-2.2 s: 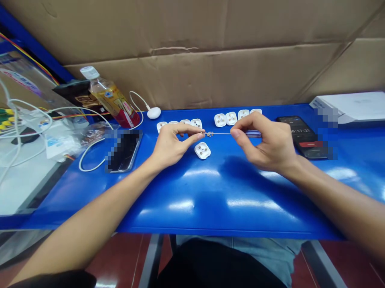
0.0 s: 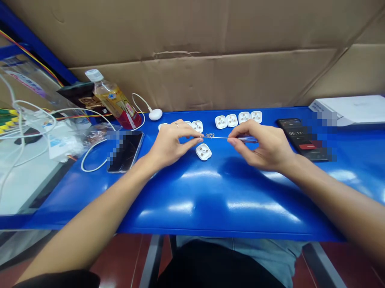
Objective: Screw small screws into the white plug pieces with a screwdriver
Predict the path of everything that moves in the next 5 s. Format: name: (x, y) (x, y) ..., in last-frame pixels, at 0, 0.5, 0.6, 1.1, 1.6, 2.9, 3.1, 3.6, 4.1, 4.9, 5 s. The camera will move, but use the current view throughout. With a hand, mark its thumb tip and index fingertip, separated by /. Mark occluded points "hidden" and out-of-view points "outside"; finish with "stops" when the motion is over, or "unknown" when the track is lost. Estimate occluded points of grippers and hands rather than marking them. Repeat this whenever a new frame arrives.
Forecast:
screwdriver with purple handle: (232, 139) (233, 139) (233, 138) (232, 141) (230, 146) (231, 145) (231, 146) (235, 145) (236, 147) (237, 144) (237, 144)
left hand: (204, 140)/(205, 140) (206, 143)/(209, 143) (206, 143)/(209, 141) (203, 158)/(205, 141) (207, 158)/(207, 148) (210, 157)/(208, 148) (210, 158)/(207, 149) (211, 157)/(211, 149) (211, 158)/(212, 148) (210, 154)/(211, 146) (210, 154)/(211, 146)
right hand: (231, 142)/(231, 142) (229, 144)/(231, 140) (230, 143)/(232, 139) (231, 146)/(231, 142) (230, 151)/(228, 149) (231, 150)/(228, 145) (230, 146)/(230, 140) (238, 150)/(235, 150) (243, 151)/(239, 158) (240, 147)/(237, 144) (241, 147)/(237, 144)

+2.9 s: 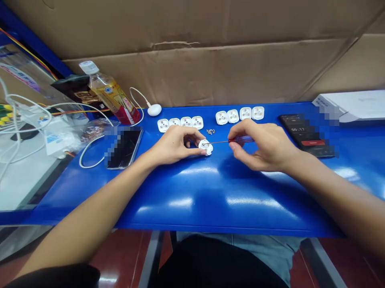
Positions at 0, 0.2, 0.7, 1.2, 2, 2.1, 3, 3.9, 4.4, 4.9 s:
left hand: (210, 153)/(208, 145) (210, 154)/(208, 145) (211, 153)/(211, 145) (211, 154)/(212, 144) (210, 150)/(211, 142) (210, 151)/(211, 142) (210, 145)/(210, 143) (207, 154)/(210, 140) stops
right hand: (232, 146)/(229, 141) (231, 142)/(231, 136) (239, 146)/(236, 146) (244, 147)/(240, 154) (241, 143)/(238, 140) (242, 143)/(238, 140) (243, 143)/(241, 144) (233, 143)/(232, 139) stops

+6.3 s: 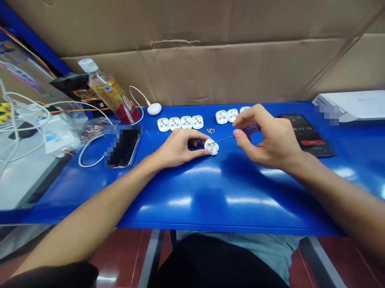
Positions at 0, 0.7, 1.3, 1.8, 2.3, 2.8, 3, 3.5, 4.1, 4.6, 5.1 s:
screwdriver with purple handle: (237, 135) (238, 137) (238, 138) (237, 137) (237, 136) (237, 135) (236, 136) (236, 137) (235, 137) (236, 132) (240, 127)
left hand: (212, 153)/(213, 143) (214, 154)/(217, 141) (215, 154)/(217, 142) (215, 155)/(217, 141) (215, 155)/(217, 141) (215, 155)/(218, 142) (215, 155)/(217, 142) (216, 154)/(217, 147) (216, 154)/(217, 150) (208, 152)/(213, 138) (195, 134)/(196, 133)
right hand: (236, 134)/(235, 128) (237, 135)/(235, 130) (236, 136)/(235, 130) (235, 132)/(237, 127) (236, 134)/(236, 128) (234, 134)/(234, 124) (233, 135)/(233, 125) (231, 135)/(234, 131) (229, 138)/(232, 140) (226, 131)/(234, 136) (233, 125)/(239, 130)

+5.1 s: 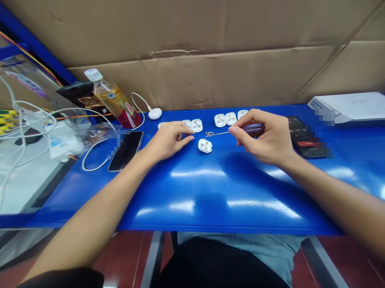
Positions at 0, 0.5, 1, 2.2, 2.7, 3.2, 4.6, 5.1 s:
screwdriver with purple handle: (237, 130) (236, 133) (237, 132) (235, 132) (233, 139) stops
left hand: (194, 137)/(195, 136) (194, 137)/(194, 140) (209, 137)/(202, 135) (209, 149)/(208, 133) (208, 155)/(208, 138) (208, 155)/(209, 140) stops
right hand: (230, 128)/(235, 133) (228, 131)/(234, 135) (230, 132)/(234, 135) (227, 132)/(233, 134) (229, 140)/(233, 141) (228, 141)/(231, 143) (228, 140)/(227, 133) (229, 137)/(230, 132)

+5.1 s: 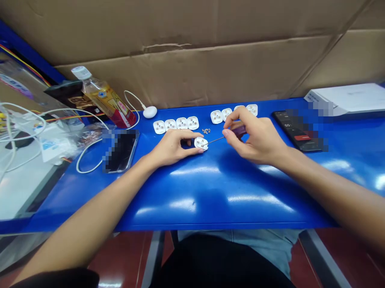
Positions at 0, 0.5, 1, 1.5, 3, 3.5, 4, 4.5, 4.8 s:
right hand: (225, 134)/(225, 129) (225, 133)/(226, 127) (224, 135)/(227, 129) (224, 136)/(225, 127) (223, 138)/(220, 132) (222, 137)/(222, 133) (223, 142)/(221, 136) (215, 137)/(226, 145) (224, 123)/(233, 132)

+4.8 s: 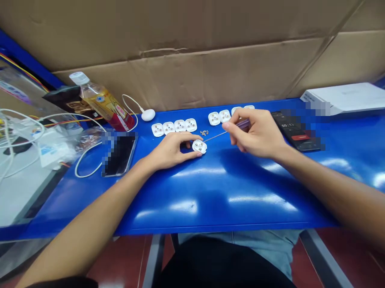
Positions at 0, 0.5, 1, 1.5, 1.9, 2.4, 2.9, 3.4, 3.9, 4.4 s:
screwdriver with purple handle: (229, 131) (226, 130) (227, 129) (223, 133) (225, 136) (226, 135) (225, 138) (224, 139) (224, 140) (224, 142)
left hand: (203, 154)/(205, 142) (203, 155)/(204, 136) (201, 142)/(198, 135) (199, 139)/(201, 139) (201, 142)/(203, 139) (204, 156)/(205, 135) (203, 157)/(205, 140) (203, 157)/(206, 140) stops
right hand: (221, 125)/(231, 134) (219, 129)/(226, 134) (220, 128)/(226, 133) (220, 134)/(222, 138) (221, 138)/(220, 140) (223, 135)/(225, 138) (223, 139)/(226, 141) (223, 139)/(225, 141) (223, 140)/(224, 142) (221, 144)/(222, 145)

